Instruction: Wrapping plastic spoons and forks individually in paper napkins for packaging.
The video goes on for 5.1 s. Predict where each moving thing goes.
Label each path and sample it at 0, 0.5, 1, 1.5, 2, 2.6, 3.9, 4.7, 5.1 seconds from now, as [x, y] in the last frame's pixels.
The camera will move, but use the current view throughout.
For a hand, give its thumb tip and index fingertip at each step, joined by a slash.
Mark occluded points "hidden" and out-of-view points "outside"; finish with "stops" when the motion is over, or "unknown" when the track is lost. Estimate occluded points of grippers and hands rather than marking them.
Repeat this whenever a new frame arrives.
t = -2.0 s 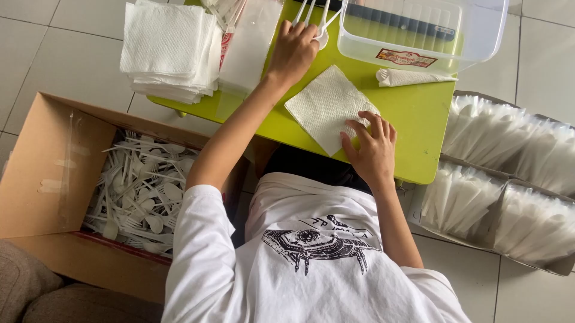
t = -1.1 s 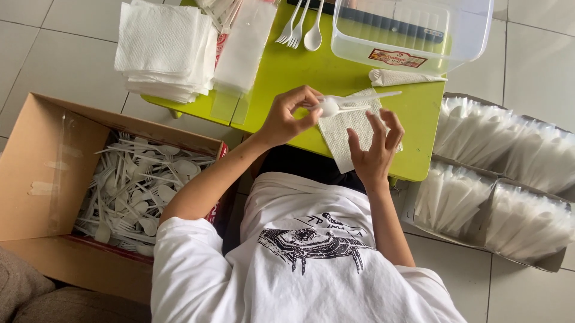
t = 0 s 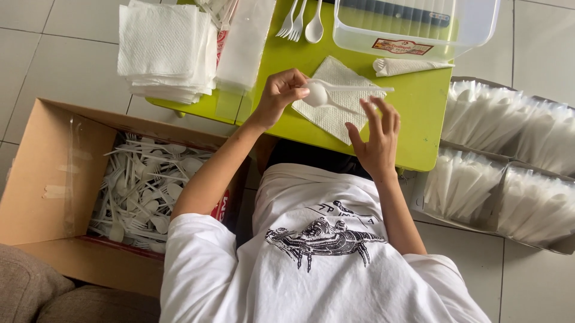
white plastic fork: [349, 89] [350, 108] [339, 114] [332, 111] [331, 118] [326, 106] [339, 118] [343, 119] [347, 117]
white plastic spoon: [325, 99] [330, 111] [401, 87] [334, 107] [327, 121] [321, 104] [335, 118] [340, 120] [344, 119]
left hand: [307, 90]/[304, 94] [313, 102]/[308, 109] [318, 114]/[315, 98] [318, 108]/[315, 101] [319, 113]/[320, 108] [318, 99]/[320, 85] [324, 108]/[332, 105] [327, 118]/[335, 119] [331, 120]/[336, 119]
right hand: [348, 122]/[359, 100] [354, 129]/[357, 111] [398, 114]/[395, 109] [358, 125]/[355, 120] [353, 131]/[347, 125] [354, 130]/[345, 115] [367, 125]/[365, 123] [367, 123]/[356, 118] [377, 119]/[365, 111]

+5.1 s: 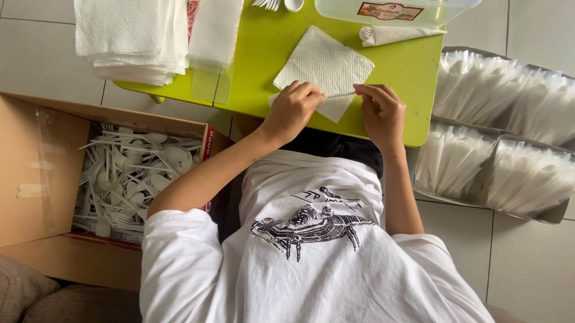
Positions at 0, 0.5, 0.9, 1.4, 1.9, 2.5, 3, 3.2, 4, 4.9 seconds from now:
white paper napkin: [324, 70] [323, 69] [324, 69] [322, 70] [318, 65] [319, 64] [325, 70] [321, 70] [315, 77] [310, 79]
left hand: [318, 99]/[323, 98] [317, 99]/[321, 99] [313, 99]/[320, 100] [302, 107]/[306, 103] [298, 107]/[313, 88] [299, 110]/[310, 97] [292, 96]/[299, 91] [291, 83]/[295, 79] [285, 78]/[280, 79] [270, 73]/[274, 73]
right hand: [365, 95]/[353, 88] [368, 99]/[353, 91] [362, 101]/[349, 96] [337, 114]/[349, 93] [334, 92]/[328, 84] [328, 104]/[327, 91] [337, 105]/[334, 95] [334, 100]/[332, 94] [343, 101]/[336, 93] [347, 96]/[342, 93]

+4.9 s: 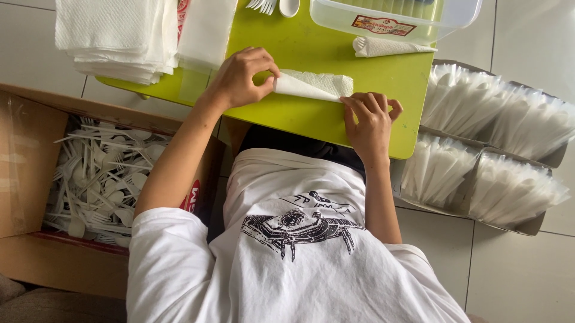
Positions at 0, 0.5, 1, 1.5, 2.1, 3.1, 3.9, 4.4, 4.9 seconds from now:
white paper napkin: [312, 86] [311, 87] [306, 85] [310, 82] [334, 81] [326, 89] [320, 87] [320, 76] [315, 88]
left hand: [270, 78]/[274, 79] [272, 84]/[273, 72] [270, 88]/[270, 66] [283, 74]/[279, 73] [293, 90]/[297, 63] [288, 89]/[293, 69] [283, 78]/[285, 65] [289, 70]/[288, 60] [289, 77]/[285, 71]
right hand: [345, 105]/[340, 101] [341, 100]/[342, 99] [337, 102]/[339, 96] [344, 103]/[349, 100] [359, 103]/[370, 91] [356, 103]/[363, 94] [352, 103]/[359, 95] [344, 103]/[351, 93] [347, 102]/[347, 98]

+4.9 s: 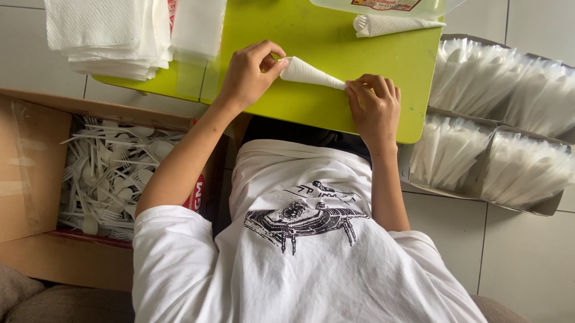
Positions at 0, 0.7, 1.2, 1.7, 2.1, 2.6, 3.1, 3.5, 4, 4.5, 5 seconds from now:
white paper napkin: [312, 74] [383, 52] [404, 34] [388, 37] [395, 41] stops
white plastic fork: outside outside outside outside outside outside [246, 19] [240, 26] [263, 48] [268, 39] [283, 26]
white plastic spoon: outside outside outside outside outside outside [263, 23] [263, 30] [263, 41] [267, 32] [284, 21]
left hand: [286, 64]/[281, 57] [343, 69]/[355, 42] [358, 69]/[372, 35] [293, 42]/[295, 4] outside outside [269, 42]/[258, 13] [259, 43]/[261, 20] [248, 40]/[247, 14] [239, 27]/[245, 5] [220, 114]/[216, 84]
right hand: [348, 88]/[348, 83] [418, 47]/[417, 45] [438, 27]/[436, 25] [409, 33]/[402, 27] [302, 4]/outside outside [273, 31]/[255, 17] [266, 45]/[259, 3] [281, 72]/[275, 71] [286, 59]/[274, 65] [298, 53]/[287, 46]

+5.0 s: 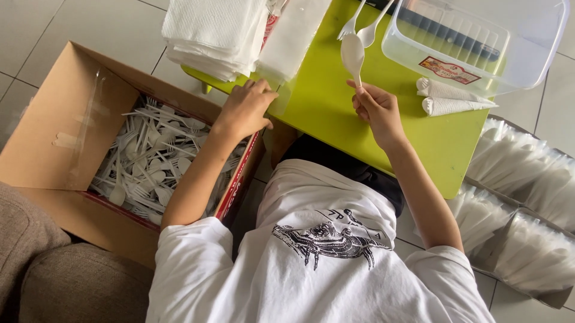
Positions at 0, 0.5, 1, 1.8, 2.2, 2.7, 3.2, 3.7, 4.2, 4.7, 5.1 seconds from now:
white plastic fork: [355, 65] [353, 64] [342, 64] [472, 59] [355, 111] [368, 101] [423, 90] [512, 270] [487, 169] [359, 111] [360, 109]
white plastic spoon: [354, 60] [351, 58] [345, 62] [475, 58] [350, 109] [365, 100] [419, 88] [527, 276] [491, 168] [356, 112] [357, 110]
white paper napkin: [211, 18] [211, 18] [221, 27] [366, 102] [365, 103] [357, 117] [346, 124] [373, 91] [364, 85] [370, 84] [370, 84]
left hand: [269, 124]/[273, 98] [295, 105]/[275, 76] [225, 27]/outside [352, 141]/[368, 115] [365, 318]/outside [366, 299]/[371, 289] [354, 175]/[353, 140] [350, 129]/[364, 114] [353, 121]/[356, 100] [346, 103]/[353, 102] [343, 111]/[348, 105]
right hand: [360, 89]/[350, 82] [359, 90]/[350, 80] [357, 94]/[345, 85] [448, 92]/[457, 70] [383, 128]/[372, 118] [381, 139]/[380, 120] [412, 127]/[420, 111] [430, 247]/[419, 252] [413, 171]/[408, 168] [365, 118]/[361, 104] [377, 113]/[373, 108]

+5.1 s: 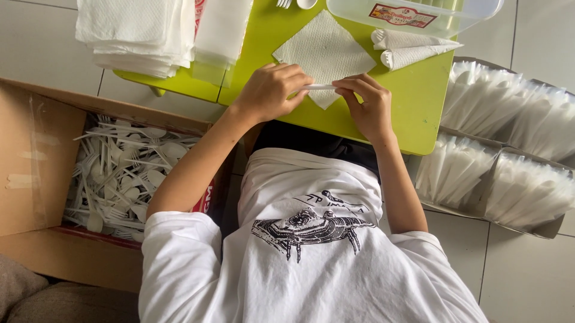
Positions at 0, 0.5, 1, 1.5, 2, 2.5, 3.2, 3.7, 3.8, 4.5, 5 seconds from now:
left hand: [305, 91]/[309, 83] [311, 81]/[319, 77] [308, 86]/[309, 87] [307, 88]/[308, 89] [300, 90]/[309, 90] [297, 88]/[311, 89] [299, 87]/[317, 78] [300, 87]/[311, 86] [301, 88]/[307, 88] [297, 102]/[305, 94] [300, 82]/[301, 71]
right hand: [338, 88]/[333, 83] [345, 89]/[345, 81] [365, 93]/[350, 84] [363, 94]/[347, 85] [317, 117]/[349, 86] [333, 103]/[341, 83] [334, 78]/[329, 76] [326, 86]/[327, 79] [325, 90]/[327, 82] [342, 106]/[330, 94] [342, 97]/[336, 91]

